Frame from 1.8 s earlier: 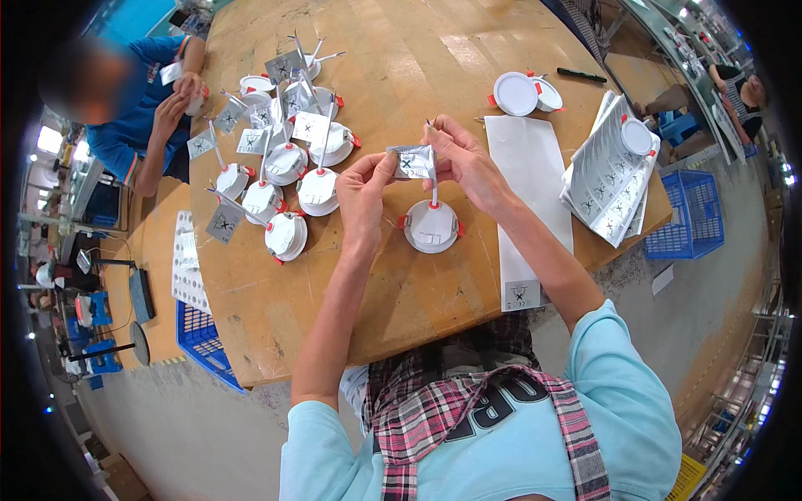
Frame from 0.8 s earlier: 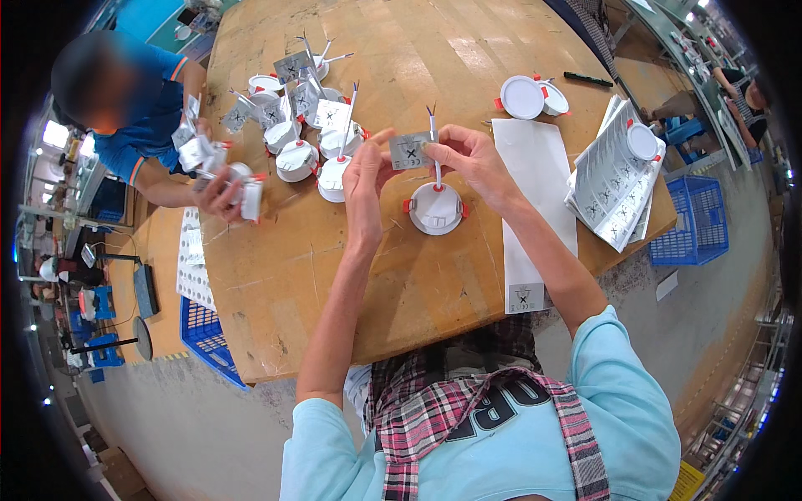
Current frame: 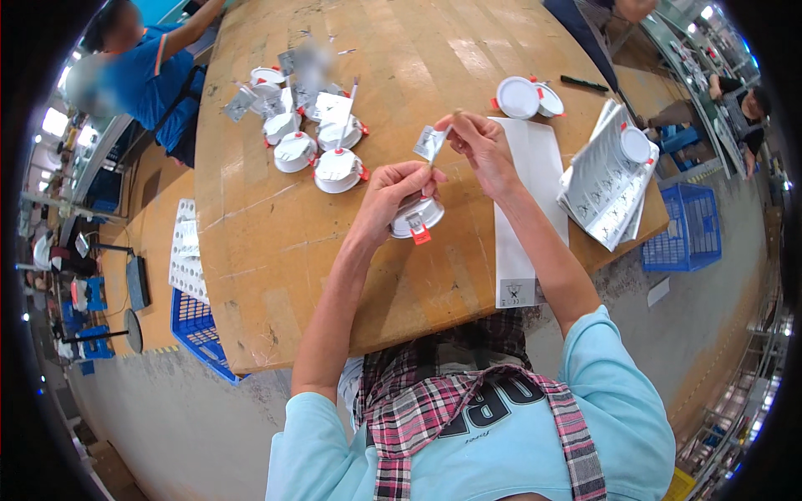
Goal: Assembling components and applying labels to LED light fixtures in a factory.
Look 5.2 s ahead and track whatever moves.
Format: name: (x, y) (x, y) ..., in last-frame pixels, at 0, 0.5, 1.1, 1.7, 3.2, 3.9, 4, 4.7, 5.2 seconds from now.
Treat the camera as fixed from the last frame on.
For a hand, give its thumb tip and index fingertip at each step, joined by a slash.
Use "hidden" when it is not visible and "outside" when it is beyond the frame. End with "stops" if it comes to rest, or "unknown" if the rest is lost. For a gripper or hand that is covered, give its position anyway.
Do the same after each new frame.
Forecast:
white round LED downlight with red clips: (415, 217) (311, 207) (342, 214) (342, 214) hidden hidden hidden hidden hidden
white round LED downlight with red clips: (518, 96) (518, 96) (518, 96) (518, 96) (406, 216) (393, 210) stops
white label backing sheet: (533, 200) (533, 200) (533, 200) (515, 214) (523, 205) (523, 205) (523, 205) (504, 221) (485, 223)
silver printed label: (518, 292) (518, 292) (518, 292) (518, 292) (518, 292) (518, 292) (518, 292) (478, 273) (472, 280)
left hand: (428, 168)/(441, 181) (303, 173)/(295, 161) (514, 261)/(525, 224) (530, 161)/(523, 116) (412, 229)/(411, 188) (431, 270)/(411, 224) (477, 270)/(454, 219) (457, 251)/(448, 233) (437, 251)/(448, 255)
right hand: (453, 119)/(438, 127) (478, 100)/(458, 114) (567, 110)/(556, 104) (521, 271)/(522, 260) (422, 116)/(406, 133) (427, 93)/(404, 94) (425, 93)/(408, 87) (470, 201)/(454, 195) (463, 140)/(442, 139)

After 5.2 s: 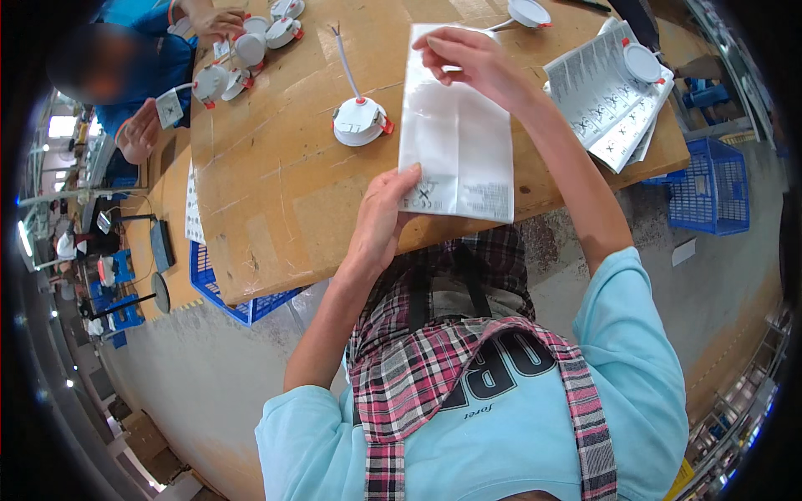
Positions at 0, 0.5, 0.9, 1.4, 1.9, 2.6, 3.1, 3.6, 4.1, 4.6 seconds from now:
white label backing sheet: (457, 125) (450, 105) (452, 107) (461, 99) (468, 97) (473, 98) (475, 96) (556, 110) (601, 116) (601, 116)
silver printed label: (457, 198) (452, 179) (466, 189) (467, 186) (469, 178) (472, 177) (539, 136) (387, 108) (396, 97) (367, 73)
left hand: (416, 166)/(433, 172) (414, 146)/(438, 147) (423, 149)/(448, 163) (440, 144)/(440, 141) (452, 142)/(444, 127) (459, 142)/(450, 127) (435, 140)/(419, 110) (489, 175)/(494, 144) (404, 83)/(391, 82) (349, 82)/(352, 72)
right hand: (436, 44)/(416, 49) (460, 171)/(460, 151) (462, 179)/(463, 158) (463, 176)/(469, 158) (473, 168)/(485, 159) (478, 166)/(490, 158) (552, 136)/(548, 129) (379, 46)/(362, 44) (392, 75)/(385, 66) (403, 75)/(395, 61)

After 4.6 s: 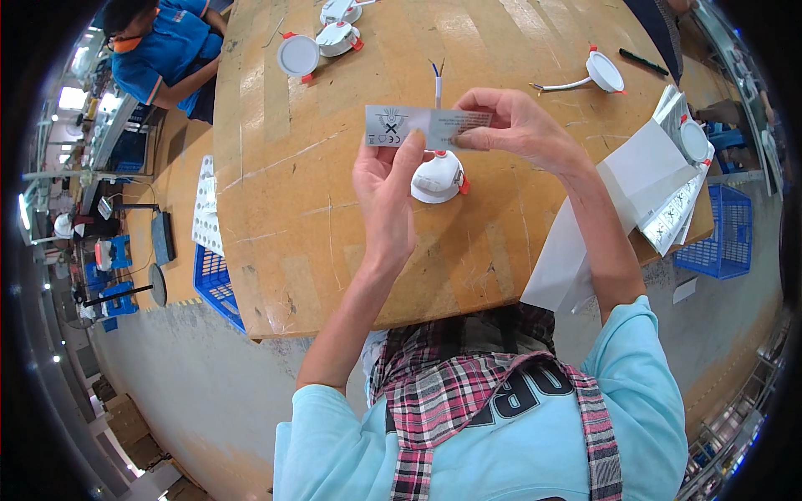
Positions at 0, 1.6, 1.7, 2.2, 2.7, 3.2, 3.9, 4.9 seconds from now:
white round LED downlight with red clips: (437, 177) (437, 177) (437, 177) (437, 177) (437, 177) (469, 198) (469, 196) (464, 193)
silver printed label: (427, 128) (473, 130) (474, 131) (473, 128) (475, 127) (475, 128) (473, 128) (469, 125)
left hand: (413, 137)/(411, 122) (452, 122)/(453, 123) (452, 123)/(453, 125) (449, 120)/(451, 116) (452, 120)/(453, 115) (451, 118)/(457, 114) (443, 100)/(464, 102) (469, 105)/(473, 106)
right hand: (462, 137)/(452, 118) (502, 127)/(501, 126) (502, 127)/(501, 126) (501, 125)/(502, 126) (504, 124)/(506, 126) (504, 126)/(506, 129) (494, 126)/(493, 121) (491, 127)/(501, 118)

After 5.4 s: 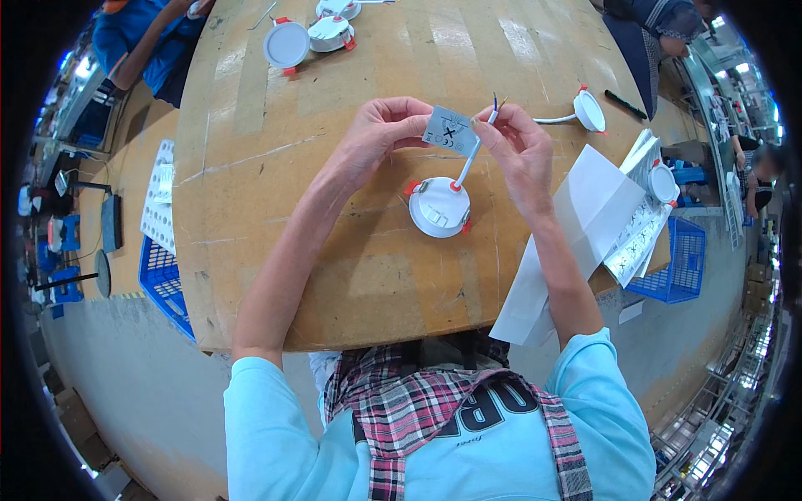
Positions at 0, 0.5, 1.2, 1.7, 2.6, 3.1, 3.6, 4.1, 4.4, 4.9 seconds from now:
white round LED downlight with red clips: (440, 207) (447, 201) (448, 211) (447, 215) (444, 217) (440, 219) (429, 206) (374, 170) stops
white label backing sheet: (573, 240) (573, 240) (573, 240) (573, 240) (573, 240) (573, 240) (573, 240) (573, 239) (464, 159) (158, 190)
silver printed label: (451, 132) (462, 125) (455, 136) (449, 140) (449, 138) (442, 138) (426, 128) (358, 97) stops
left hand: (431, 117)/(438, 120) (422, 105)/(433, 107) (444, 117)/(443, 123) (429, 115)/(427, 132) (441, 129)/(441, 136) (430, 127)/(435, 136) (440, 198)/(440, 167) (514, 221)/(521, 188) (367, 93)/(372, 90) (164, 200)/(166, 198)
right hand: (478, 127)/(479, 123) (489, 119)/(490, 116) (482, 124)/(480, 125) (475, 128)/(472, 125) (470, 131)/(461, 131) (472, 125)/(459, 141) (487, 104)/(456, 109) (600, 109)/(565, 87) (703, 245)/(682, 213) (291, 281)/(286, 282)

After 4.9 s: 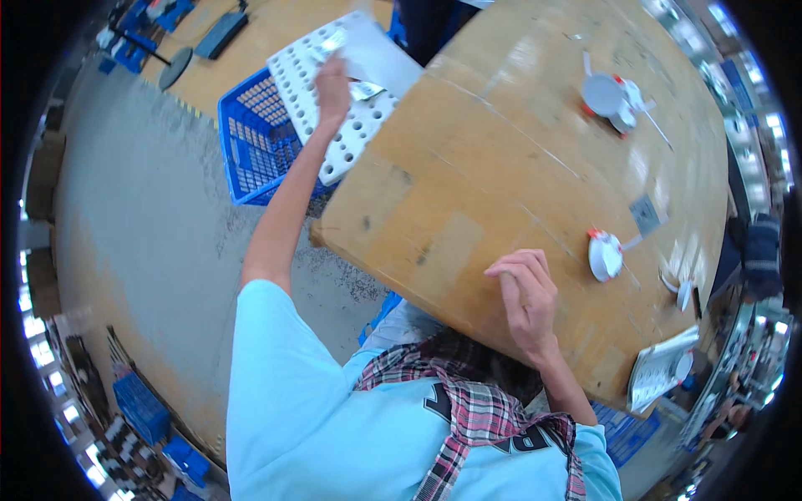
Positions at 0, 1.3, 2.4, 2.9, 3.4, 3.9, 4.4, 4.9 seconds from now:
sheet of silver labels: (660, 368) (660, 368) (667, 323) (634, 306) (551, 304) (564, 296) (562, 292) (556, 288)
left hand: (344, 67)/(344, 68) (394, 65)/(401, 61) (667, 298)/(667, 284) (600, 209)/(601, 198) (467, 293)/(492, 302) (478, 270)/(496, 267) (495, 247)/(487, 238) (491, 245)/(489, 216)
right hand: (500, 276)/(499, 275) (422, 212)/(427, 210) (667, 344)/(677, 342) (651, 306)/(670, 279) (581, 347)/(585, 341) (590, 345)/(593, 337) (597, 318)/(600, 322) (593, 316)/(607, 315)

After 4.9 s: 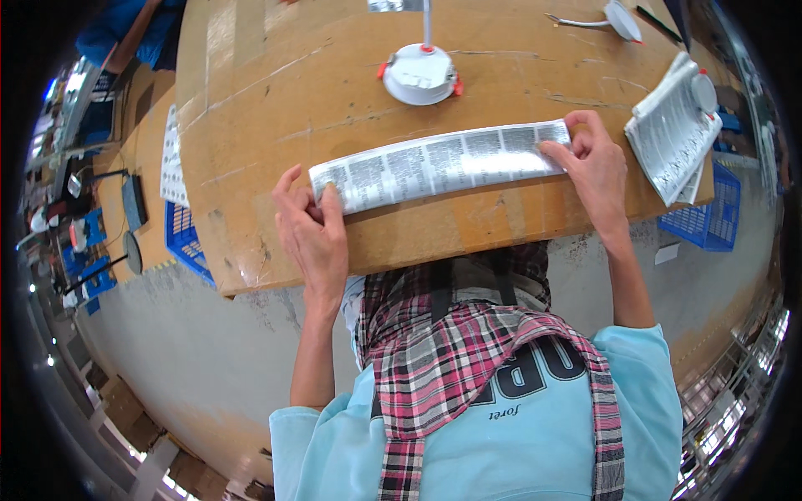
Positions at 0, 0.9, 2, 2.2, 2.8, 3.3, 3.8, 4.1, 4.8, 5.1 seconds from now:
sheet of silver labels: (439, 164) (435, 162) (446, 159) (443, 161) (461, 154) (459, 156) (449, 159) (469, 145) (500, 159) (526, 145)
left hand: (326, 191)/(298, 172) (335, 185)/(329, 174) (344, 205)/(415, 194) (345, 201)/(417, 192) (340, 193)/(417, 187) (354, 201)/(417, 185) (330, 230)/(361, 199) (298, 233)/(319, 199) (358, 190)/(348, 168) (373, 184)/(382, 152)
right hand: (544, 146)/(568, 130) (547, 145)/(571, 125) (545, 141)/(567, 114) (528, 155)/(526, 117) (568, 187)/(537, 167) (456, 238)/(434, 216) (458, 221)/(438, 194) (471, 211)/(457, 184) (564, 180)/(597, 144) (614, 132)/(618, 76)

